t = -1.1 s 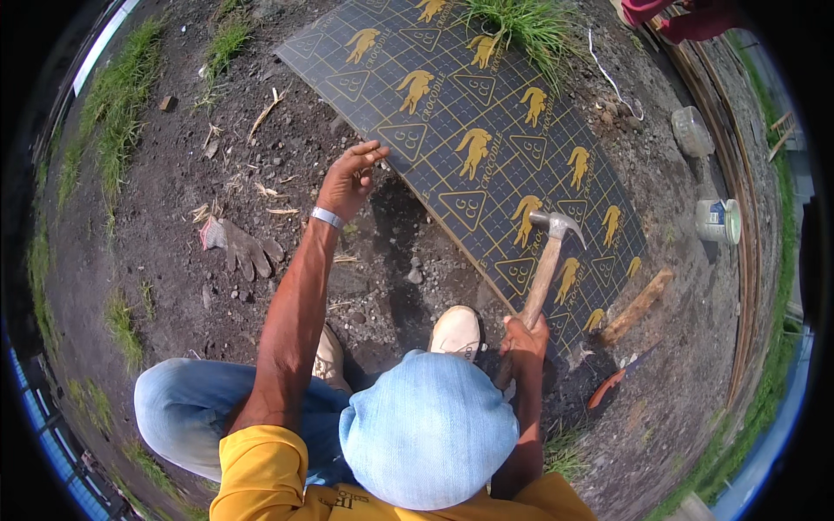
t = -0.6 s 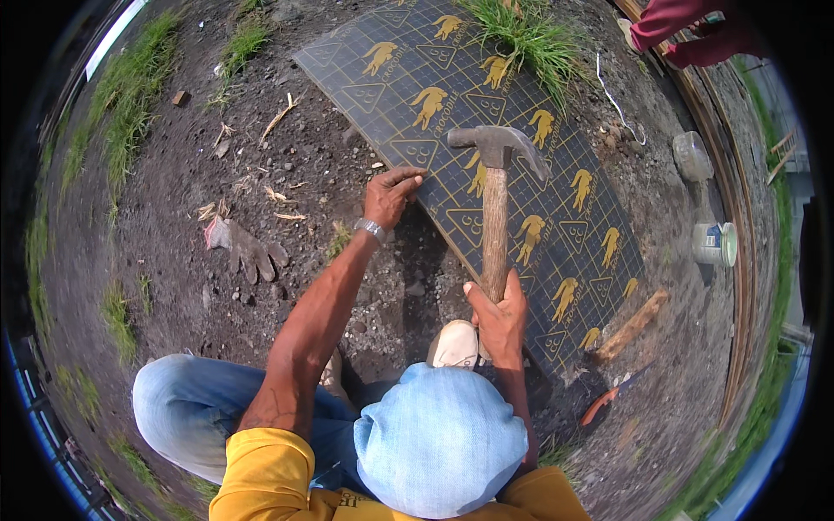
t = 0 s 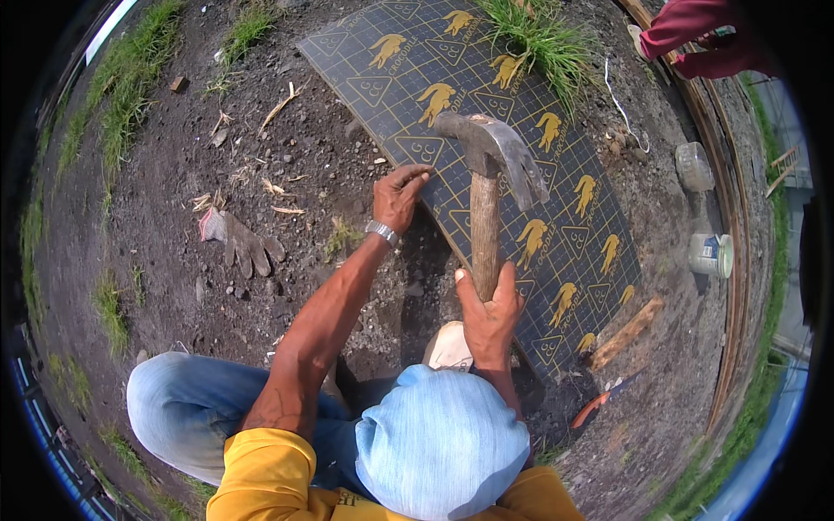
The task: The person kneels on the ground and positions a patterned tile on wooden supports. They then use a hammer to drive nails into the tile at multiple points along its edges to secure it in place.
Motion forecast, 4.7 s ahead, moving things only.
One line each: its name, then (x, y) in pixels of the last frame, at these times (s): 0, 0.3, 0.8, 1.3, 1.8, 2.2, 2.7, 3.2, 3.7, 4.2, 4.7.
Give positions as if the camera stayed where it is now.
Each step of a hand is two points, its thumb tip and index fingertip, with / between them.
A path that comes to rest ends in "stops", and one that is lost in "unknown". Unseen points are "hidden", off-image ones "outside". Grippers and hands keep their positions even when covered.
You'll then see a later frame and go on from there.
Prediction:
claw hammer with wooden handle: (485, 212) (459, 218) (460, 217) (673, 267) hidden (539, 199) (469, 218) (482, 234) (562, 340) (529, 304) (554, 299)
left hand: (425, 176)/(427, 172) (425, 176)/(426, 170) (386, 162)/(392, 139) (384, 167)/(397, 141) (386, 165)/(398, 139) (385, 166)/(398, 141) (380, 169)/(399, 141) (370, 156)/(378, 161) (428, 188)/(444, 187) (441, 207)/(443, 204) (465, 234)/(472, 216)
right hand: (461, 274)/(482, 266) (454, 273)/(475, 267) (468, 264)/(487, 256) (538, 254)/(550, 250) (754, 226)/(738, 247) (495, 263)/(512, 259) (460, 274)/(478, 267) (474, 289)/(490, 283) (531, 363)/(538, 364) (497, 333)/(507, 336) (511, 338)/(521, 339)

